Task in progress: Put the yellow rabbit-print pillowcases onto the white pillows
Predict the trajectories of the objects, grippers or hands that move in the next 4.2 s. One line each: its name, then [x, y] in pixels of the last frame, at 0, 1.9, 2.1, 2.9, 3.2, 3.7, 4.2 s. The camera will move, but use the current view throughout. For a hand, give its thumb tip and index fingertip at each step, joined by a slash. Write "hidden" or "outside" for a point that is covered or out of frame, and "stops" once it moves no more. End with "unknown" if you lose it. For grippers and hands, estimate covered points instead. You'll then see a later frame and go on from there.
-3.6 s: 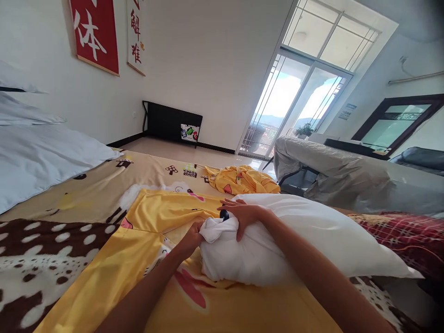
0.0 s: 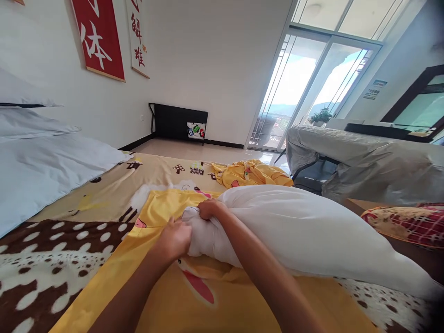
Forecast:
white pillow: [302, 236] [299, 239] [301, 238] [293, 237] [301, 241] [306, 230] [291, 241]
yellow rabbit-print pillowcase: [184, 279] [185, 291] [183, 287] [183, 293] [183, 289] [199, 296] [189, 301]
left hand: [187, 239]/[187, 243] [197, 238]/[193, 247] [194, 236]/[190, 245] [207, 257]/[205, 259] [202, 241]/[200, 249] [220, 249]/[220, 257] [225, 252]/[226, 262]
right hand: [208, 219]/[202, 214] [207, 248]/[199, 243] [229, 261]/[209, 235] [219, 260]/[208, 264] [244, 265]/[220, 246] [239, 234]/[224, 228] [234, 286]/[224, 280]

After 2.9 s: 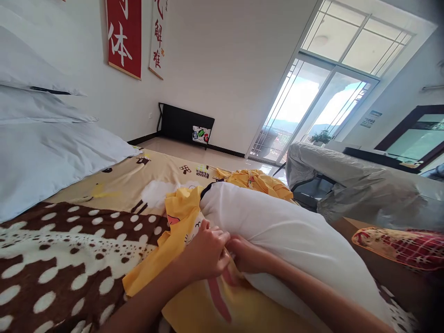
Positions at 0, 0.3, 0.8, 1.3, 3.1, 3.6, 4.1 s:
white pillow: [295, 245] [303, 249] [308, 240] [294, 249] [305, 240] stops
yellow rabbit-print pillowcase: [201, 282] [202, 279] [215, 287] [207, 290] [209, 245] [204, 241] [224, 220]
left hand: [223, 252]/[221, 253] [219, 238]/[216, 244] [234, 246]/[233, 254] [241, 248]/[241, 258] unknown
right hand: [230, 257]/[219, 260] [254, 264]/[233, 244] [249, 235]/[235, 229] [247, 281]/[237, 274] [232, 215]/[231, 209] [211, 201]/[206, 196] [230, 185]/[223, 185]

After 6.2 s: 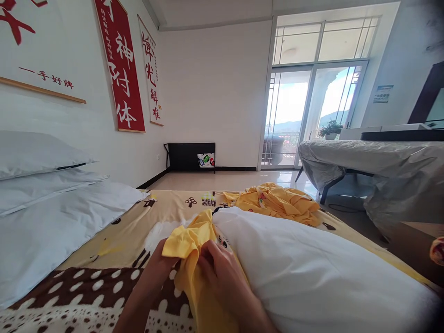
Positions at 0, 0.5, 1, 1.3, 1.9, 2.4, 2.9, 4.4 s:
yellow rabbit-print pillowcase: [196, 266] [198, 263] [209, 272] [209, 273] [210, 272] [208, 273] [209, 272] [196, 258]
left hand: [188, 249]/[189, 243] [180, 235]/[184, 225] [211, 268]/[209, 258] [209, 265]/[197, 266] [207, 250]/[211, 253] [202, 250]/[204, 261] [204, 249]/[202, 260] [182, 235]/[175, 245]
right hand: [199, 257]/[202, 264] [215, 258]/[215, 268] [207, 263]/[206, 270] [205, 260]/[212, 261] [205, 260]/[205, 256] [212, 250]/[213, 249] [205, 256]/[203, 259] [195, 268]/[205, 282]

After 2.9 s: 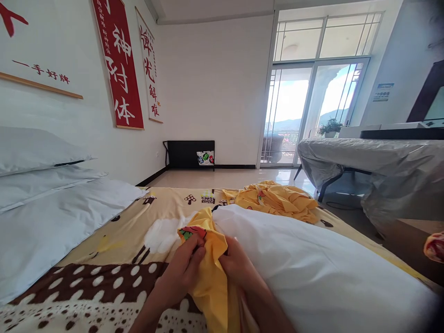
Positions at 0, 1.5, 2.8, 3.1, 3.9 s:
yellow rabbit-print pillowcase: [210, 268] [196, 254] [207, 266] [203, 270] [196, 265]
left hand: [204, 245]/[203, 257] [182, 232]/[175, 241] [198, 244]/[191, 263] [198, 244]/[187, 253] [163, 220]/[166, 220]
right hand: [206, 252]/[203, 255] [195, 264]/[206, 278] [208, 251]/[209, 258] [206, 248]/[213, 259] [223, 236]/[219, 237]

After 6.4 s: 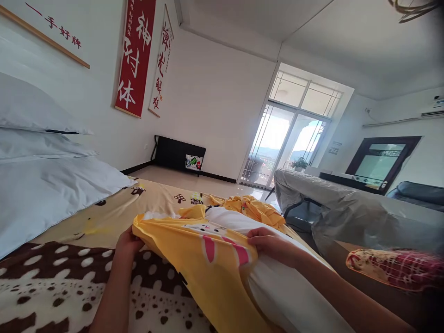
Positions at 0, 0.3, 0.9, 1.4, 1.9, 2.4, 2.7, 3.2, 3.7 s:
yellow rabbit-print pillowcase: [212, 259] [205, 257] [211, 257] [194, 268] [182, 268] [207, 262] [213, 259] [214, 257] [217, 254]
left hand: [139, 225]/[144, 216] [138, 221]/[142, 212] [146, 223]/[144, 225] unknown
right hand: [247, 242]/[251, 244] [223, 245]/[231, 244] [222, 224]/[226, 226] [212, 239]/[211, 244] [225, 291]/[211, 280] [246, 248]/[250, 251] [244, 225]/[247, 228] [240, 229]/[242, 233] [243, 226]/[246, 227]

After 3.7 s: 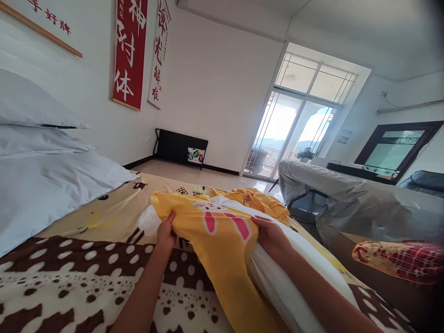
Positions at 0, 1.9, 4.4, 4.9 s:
white pillow: [286, 276] [286, 276] [325, 263] [306, 269]
yellow rabbit-print pillowcase: [219, 248] [197, 244] [173, 210] [168, 215]
left hand: [175, 211]/[175, 209] [151, 204]/[154, 210] [187, 227]/[187, 217] [174, 224]/[173, 231]
right hand: [246, 220]/[248, 221] [220, 208]/[227, 214] [276, 289]/[264, 265] [204, 256]/[195, 221]

